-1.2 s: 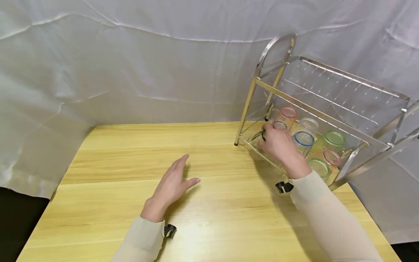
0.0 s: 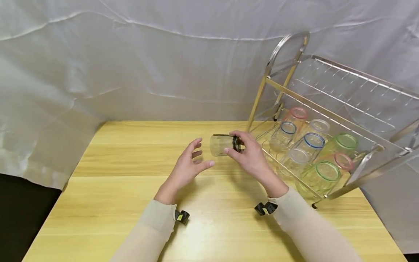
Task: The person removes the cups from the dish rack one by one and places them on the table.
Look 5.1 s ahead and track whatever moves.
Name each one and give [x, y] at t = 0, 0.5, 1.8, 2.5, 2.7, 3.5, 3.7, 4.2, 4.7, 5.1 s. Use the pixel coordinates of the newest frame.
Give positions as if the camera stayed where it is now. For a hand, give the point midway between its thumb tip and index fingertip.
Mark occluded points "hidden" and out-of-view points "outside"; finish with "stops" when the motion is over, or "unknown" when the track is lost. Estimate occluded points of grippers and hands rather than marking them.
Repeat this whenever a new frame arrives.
small smoky gray cup: [226, 145] [212, 152] [190, 150] [135, 144] stops
left hand: [209, 149] [207, 150] [190, 147] [140, 137] [136, 137] stops
right hand: [228, 142] [218, 148] [228, 147] [255, 149] [254, 152] stops

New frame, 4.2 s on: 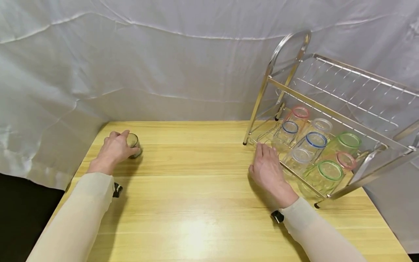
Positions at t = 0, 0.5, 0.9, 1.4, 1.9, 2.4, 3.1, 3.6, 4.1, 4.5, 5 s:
small blue-tinted cup: [285, 135] [285, 135] [285, 135] [285, 135] [285, 135] [285, 135] [285, 135] [284, 132] [280, 133] [279, 133] [274, 132]
right hand: [258, 153] [258, 153] [258, 153] [258, 153] [259, 152] [259, 151] [264, 138] [281, 124] [283, 125] [283, 128] [279, 127]

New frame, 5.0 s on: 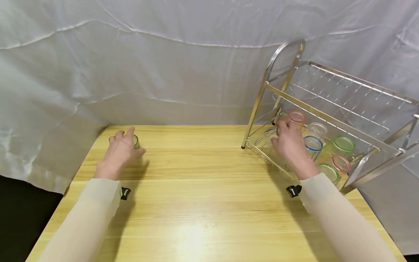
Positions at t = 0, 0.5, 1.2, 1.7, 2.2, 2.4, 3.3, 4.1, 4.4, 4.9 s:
small blue-tinted cup: [271, 136] [263, 136] [235, 150] [218, 157] [212, 160] [211, 160] [207, 156] [164, 141] [155, 141] [154, 144]
left hand: [140, 138] [161, 139] [189, 148] [203, 153] [208, 157] [207, 157] [204, 154] [169, 138] [160, 136] [159, 137]
right hand: [276, 130] [267, 135] [236, 150] [221, 155] [217, 156] [217, 156] [222, 152] [251, 152] [254, 155] [254, 155]

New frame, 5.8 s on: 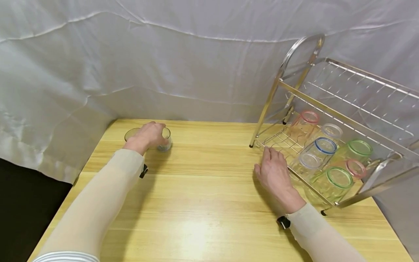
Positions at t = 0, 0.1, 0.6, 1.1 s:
right hand: [263, 156] [263, 156] [264, 155] [277, 126]

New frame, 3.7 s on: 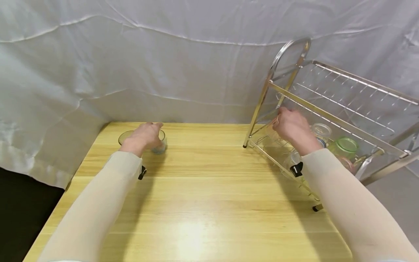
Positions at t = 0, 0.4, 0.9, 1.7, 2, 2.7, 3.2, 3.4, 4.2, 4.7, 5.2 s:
pink translucent cup: [274, 130] [269, 131] [262, 134] [225, 141] [217, 144] [210, 147] [206, 142] [198, 138] [182, 136] [183, 140] [184, 141]
left hand: [164, 134] [174, 130] [194, 132] [206, 136] [208, 139] [208, 143] [203, 139] [198, 134] [186, 129] [188, 133] [190, 134]
right hand: [279, 119] [275, 122] [266, 127] [233, 135] [226, 138] [220, 140] [227, 143] [237, 145] [259, 154] stops

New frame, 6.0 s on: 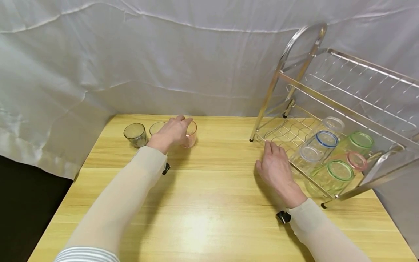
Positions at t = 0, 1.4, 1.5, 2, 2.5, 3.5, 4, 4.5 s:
clear colorless cup: [305, 159] [305, 159] [304, 159] [302, 158] [300, 159] [283, 140] [269, 136] [250, 144]
left hand: [190, 130] [190, 130] [190, 130] [190, 130] [190, 130] [195, 124] [199, 122] [213, 137]
right hand: [265, 151] [280, 142] [289, 138] [300, 146] [295, 150] [283, 133] [267, 133] [248, 139]

